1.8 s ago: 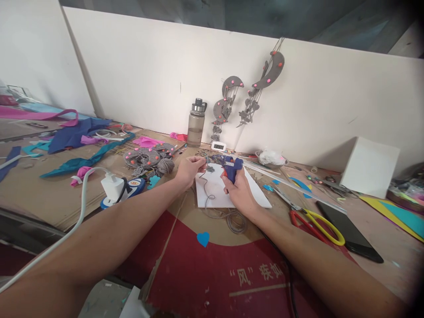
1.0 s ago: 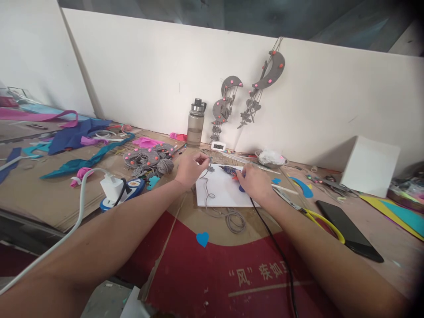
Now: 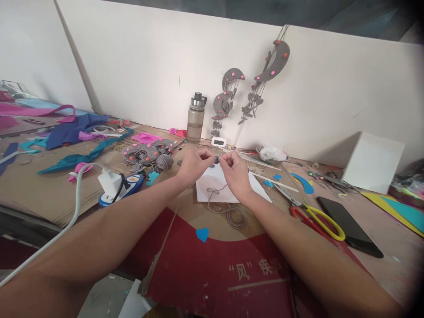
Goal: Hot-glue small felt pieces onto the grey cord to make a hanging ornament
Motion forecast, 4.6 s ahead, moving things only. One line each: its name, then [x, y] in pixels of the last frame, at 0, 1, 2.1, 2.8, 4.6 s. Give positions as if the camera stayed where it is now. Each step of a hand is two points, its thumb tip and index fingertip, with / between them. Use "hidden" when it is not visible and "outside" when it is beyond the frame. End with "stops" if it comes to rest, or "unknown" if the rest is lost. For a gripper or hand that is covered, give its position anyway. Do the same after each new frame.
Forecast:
blue hot glue gun: hidden hidden hidden [245, 177] [251, 162]
right hand: [222, 159]/[222, 162] [221, 163]/[220, 165] [222, 162]/[221, 165] [218, 165]/[214, 168] [247, 170]/[247, 167]

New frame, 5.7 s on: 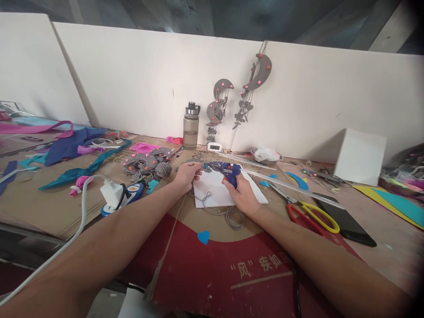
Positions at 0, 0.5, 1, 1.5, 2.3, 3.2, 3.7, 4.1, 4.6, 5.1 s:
blue hot glue gun: [230, 170] [231, 171] [230, 171] [231, 172] [236, 169] hidden hidden [247, 181] stops
small blue-grey felt piece: [205, 166] [208, 167] [208, 167] [207, 167] [203, 163] [214, 164] stops
left hand: [206, 164]/[202, 167] [208, 166]/[205, 169] [207, 165]/[205, 169] [207, 165]/[205, 168] [204, 161]/[201, 165] [210, 163]/[212, 163] [209, 163]/[211, 163] [207, 162]/[209, 164] [211, 163]/[212, 165] [212, 165]/[212, 168]
right hand: [225, 180]/[226, 172] [226, 180]/[226, 171] [226, 180]/[226, 172] [226, 180]/[226, 175] [231, 175]/[230, 171] [220, 166]/[223, 165] [218, 163]/[218, 168] stops

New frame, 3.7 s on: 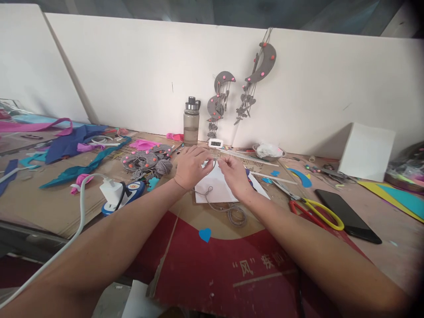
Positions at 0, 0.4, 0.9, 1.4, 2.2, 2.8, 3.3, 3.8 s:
left hand: [210, 160]/[212, 160] [208, 159]/[210, 160] [212, 160]/[213, 162] [213, 162]/[214, 165] [218, 163]/[217, 165] stops

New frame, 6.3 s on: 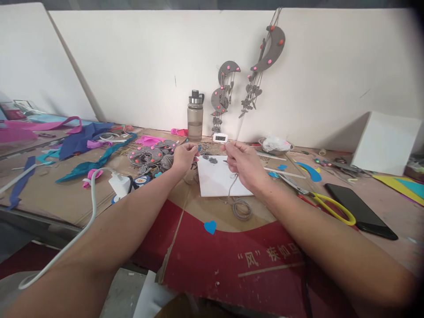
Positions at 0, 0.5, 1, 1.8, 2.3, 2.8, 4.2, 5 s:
grey cord: [231, 188] [239, 190] [200, 211] [229, 208] stops
small blue-grey felt piece: [199, 148] [200, 150] [213, 157] [220, 158] [224, 160] hidden hidden hidden
left hand: [198, 147]/[199, 149] [200, 147]/[200, 150] [212, 155]/[211, 158] [221, 158]/[220, 160] [225, 159]/[224, 161] [234, 172]/[236, 173] [232, 175]/[236, 176] [232, 178]/[234, 177]
right hand: [225, 144]/[224, 150] [233, 133]/[228, 147] [198, 184]/[201, 193] [237, 186]/[237, 189] [238, 186]/[239, 189] [239, 186]/[239, 190] [239, 186]/[239, 188] [242, 177]/[236, 173]

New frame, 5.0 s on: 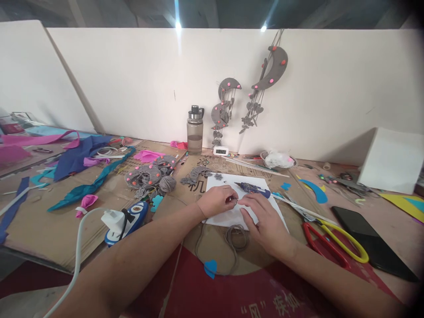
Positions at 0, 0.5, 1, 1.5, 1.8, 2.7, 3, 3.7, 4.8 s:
grey felt flower: hidden hidden hidden hidden hidden [204, 174] [215, 184] [212, 184] [212, 184]
right hand: [244, 210]/[238, 204] [201, 177]/[199, 181] [193, 180]/[193, 179] [196, 172]/[193, 172] [200, 176]/[192, 175] [208, 174]/[205, 181] [221, 179]/[217, 186] [201, 184]/[192, 174] [204, 168]/[202, 163]

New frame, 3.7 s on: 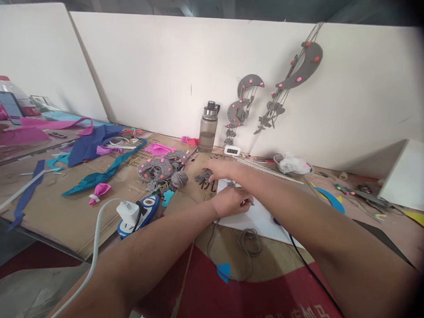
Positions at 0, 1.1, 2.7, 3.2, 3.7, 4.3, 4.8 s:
grey felt crescent moon: [207, 173] [207, 173] [207, 173] [210, 167] [212, 162] [217, 167] [217, 167]
right hand: [212, 182]/[203, 171] [217, 166]/[215, 161] [220, 171]/[223, 169] unknown

